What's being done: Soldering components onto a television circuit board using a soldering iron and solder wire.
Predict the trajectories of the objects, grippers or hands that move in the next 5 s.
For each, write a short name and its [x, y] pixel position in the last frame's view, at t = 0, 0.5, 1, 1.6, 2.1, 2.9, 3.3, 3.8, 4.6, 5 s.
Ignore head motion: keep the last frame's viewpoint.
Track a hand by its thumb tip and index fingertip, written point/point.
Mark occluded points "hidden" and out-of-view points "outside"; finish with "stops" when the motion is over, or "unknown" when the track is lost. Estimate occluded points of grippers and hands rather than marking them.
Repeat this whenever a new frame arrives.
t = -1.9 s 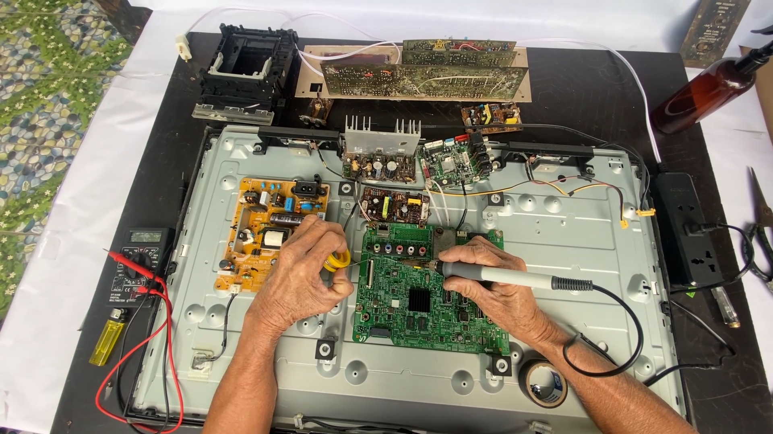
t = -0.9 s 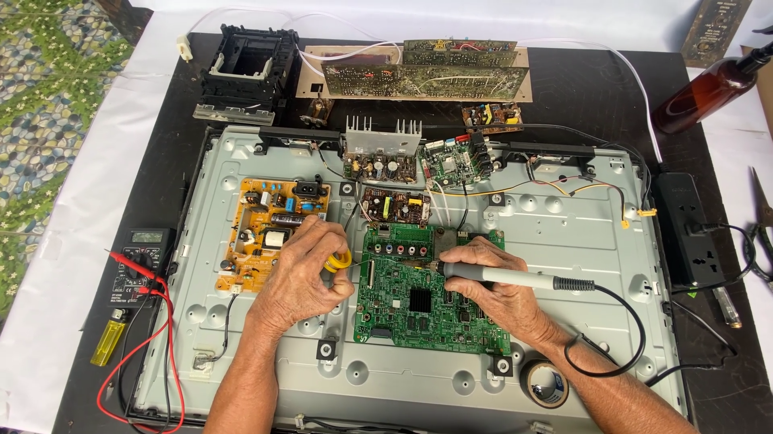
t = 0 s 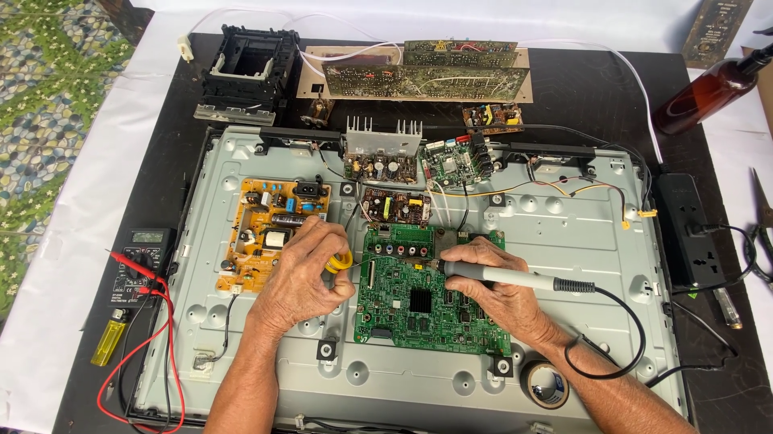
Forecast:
grey and white soldering iron: [507, 276] [507, 276] [507, 278] [507, 278] [507, 278] [541, 270] [516, 279] [512, 280] [538, 285] [590, 269]
right hand: [444, 276]/[445, 253] [444, 278]/[445, 253] [444, 277]/[445, 254] [445, 278]/[444, 254] [445, 278]/[444, 254] [475, 266]/[475, 242] [453, 282]/[455, 257] [451, 279]/[452, 255] [471, 284]/[465, 263] [518, 302]/[503, 290]

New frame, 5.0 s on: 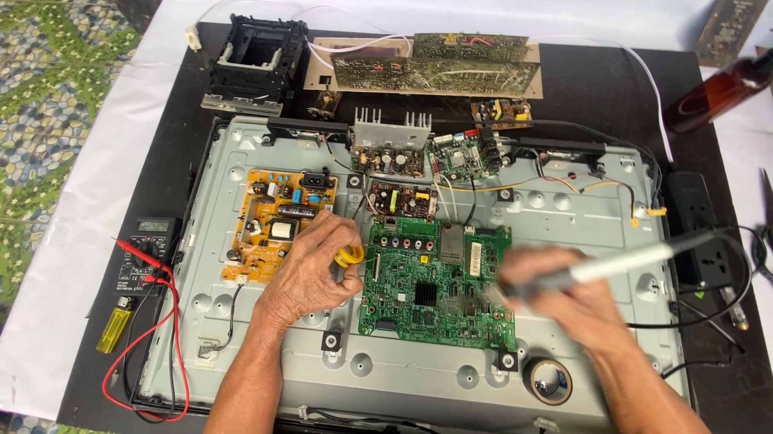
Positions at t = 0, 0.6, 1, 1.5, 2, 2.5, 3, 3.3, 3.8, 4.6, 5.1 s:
grey and white soldering iron: [598, 268] [525, 275] [513, 281] [525, 282] [571, 322] [512, 361] [505, 371] [504, 374] [500, 379] [569, 305] [568, 268]
yellow solder wire spool: [348, 257] [343, 259] [341, 259] [329, 268] [373, 315] [428, 332] [427, 333] [431, 336] [413, 350] [388, 337] [396, 342]
left hand: [350, 267]/[357, 249] [346, 270]/[359, 252] [347, 270]/[356, 254] [337, 281]/[343, 249] [383, 326]/[376, 295] [430, 342]/[433, 311] [438, 342]/[429, 306] [453, 358]/[431, 304] [429, 363]/[401, 333] [408, 345]/[377, 315] [419, 350]/[385, 322]
right hand: [524, 300]/[508, 287] [461, 283]/[456, 256] [448, 288]/[445, 260] [458, 285]/[455, 260] [497, 281]/[489, 285] [454, 348]/[453, 320] [450, 339]/[451, 327] [453, 329]/[455, 329] [448, 331]/[451, 334] [486, 335]/[483, 305] [506, 292]/[492, 284]

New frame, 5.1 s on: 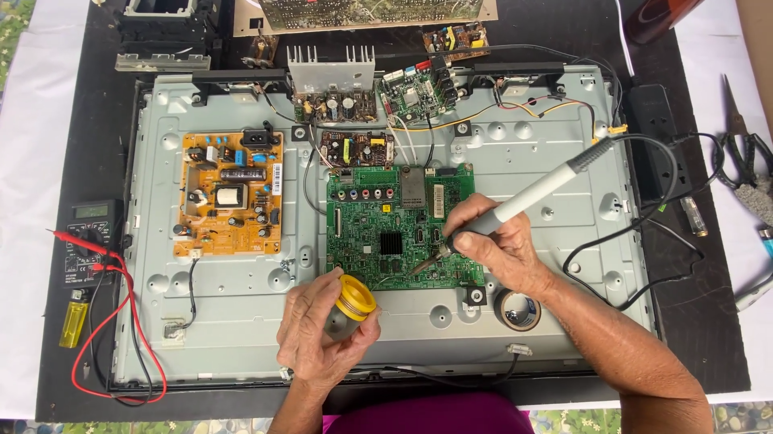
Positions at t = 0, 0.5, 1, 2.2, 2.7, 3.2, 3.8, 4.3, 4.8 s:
grey and white soldering iron: [519, 203] [493, 219] [491, 215] [483, 215] stops
yellow solder wire spool: [350, 303] [334, 301] [335, 303] [334, 304] stops
left hand: [376, 307]/[335, 284] [357, 307]/[321, 281] [359, 307]/[325, 281] [356, 311]/[320, 285] [353, 312]/[319, 284] stops
right hand: [459, 237]/[446, 230] [433, 252]/[430, 243] [433, 250]/[428, 242] [430, 253]/[426, 248] stops

